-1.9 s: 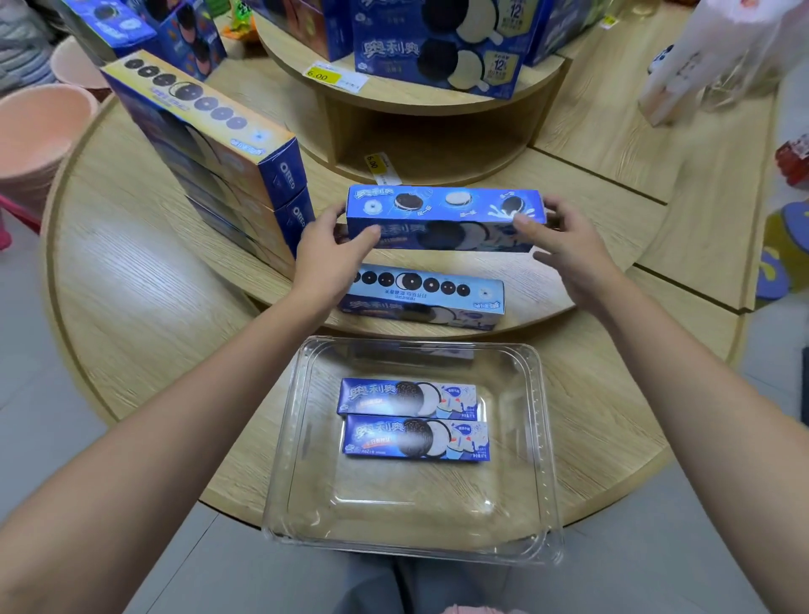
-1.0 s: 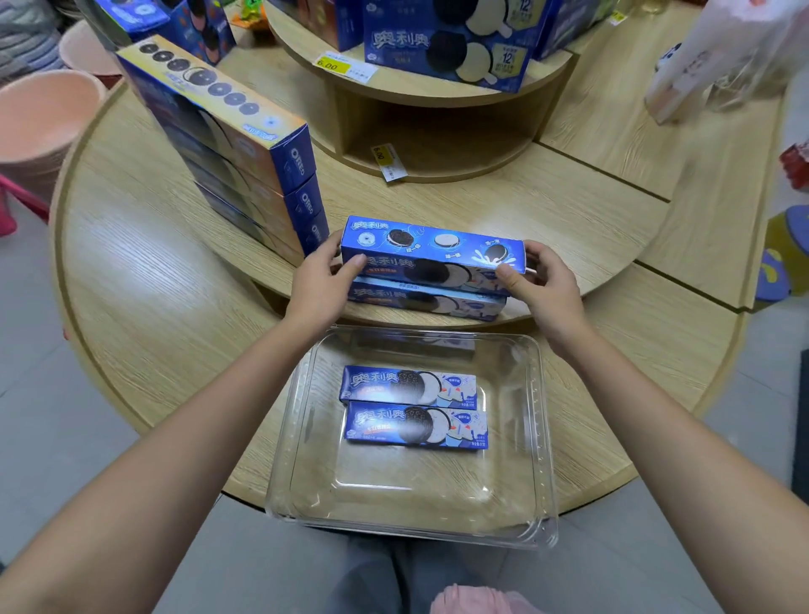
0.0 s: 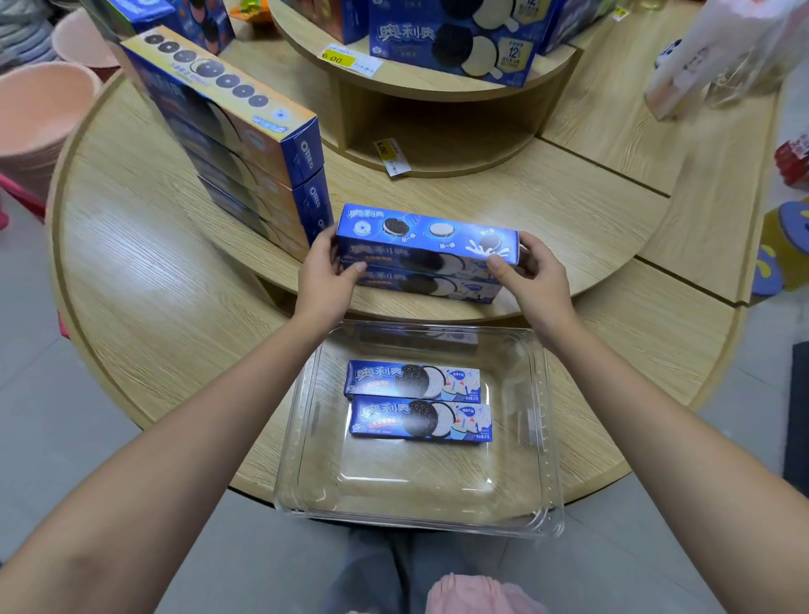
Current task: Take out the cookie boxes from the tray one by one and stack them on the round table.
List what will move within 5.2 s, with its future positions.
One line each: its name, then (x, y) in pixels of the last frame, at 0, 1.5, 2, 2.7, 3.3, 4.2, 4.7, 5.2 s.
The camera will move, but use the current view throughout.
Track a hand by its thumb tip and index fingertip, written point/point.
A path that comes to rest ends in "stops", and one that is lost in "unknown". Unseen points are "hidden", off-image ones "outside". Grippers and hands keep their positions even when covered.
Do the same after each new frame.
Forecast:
blue Oreo cookie box: (413, 381) (409, 382) (427, 390) (501, 245) (435, 210) (436, 225) stops
blue Oreo cookie box: (421, 419) (432, 424) (427, 450) (408, 382) (361, 360) (471, 147) (449, 171) (444, 173)
left hand: (361, 268)/(342, 227) (399, 425)/(349, 381) (396, 459)/(372, 431) (354, 414)/(341, 358) (295, 391)/(292, 331) (400, 152)/(389, 82) (378, 183)/(368, 118) (350, 148)/(334, 80)
right hand: (490, 260)/(499, 240) (438, 387)/(473, 378) (466, 395)/(484, 363) (566, 269)/(591, 221) (491, 245)/(520, 198) (562, 178)/(561, 134) (523, 198)/(531, 160) (566, 207)/(602, 145)

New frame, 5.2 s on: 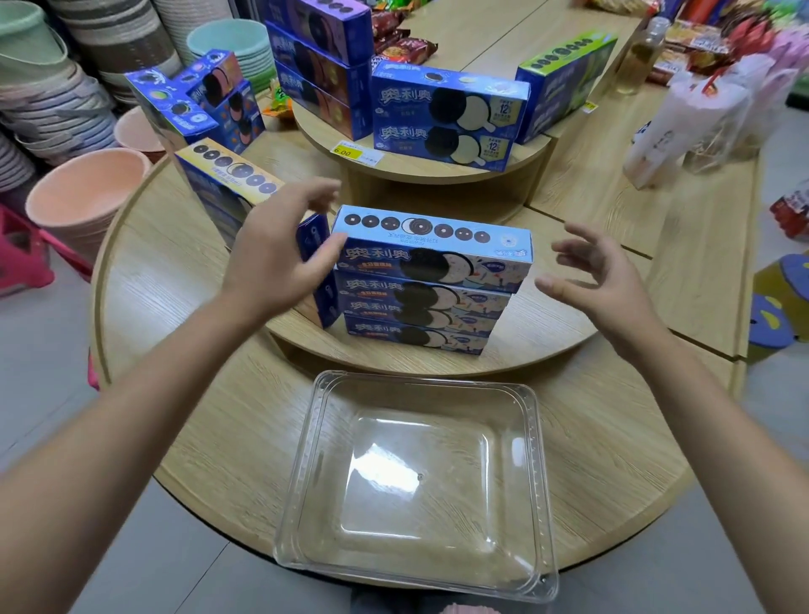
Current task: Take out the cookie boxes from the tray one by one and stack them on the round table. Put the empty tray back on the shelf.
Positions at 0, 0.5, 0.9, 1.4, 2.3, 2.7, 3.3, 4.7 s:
clear plastic tray: (417, 481) (417, 481) (417, 477) (471, 508) outside outside outside outside
left hand: (347, 237)/(336, 187) (321, 441)/(296, 410) (323, 449)/(310, 420) (358, 436)/(350, 408) outside outside outside outside
right hand: (533, 279)/(563, 226) (509, 433)/(539, 404) (511, 453)/(532, 458) (588, 500)/(608, 524) outside outside outside outside

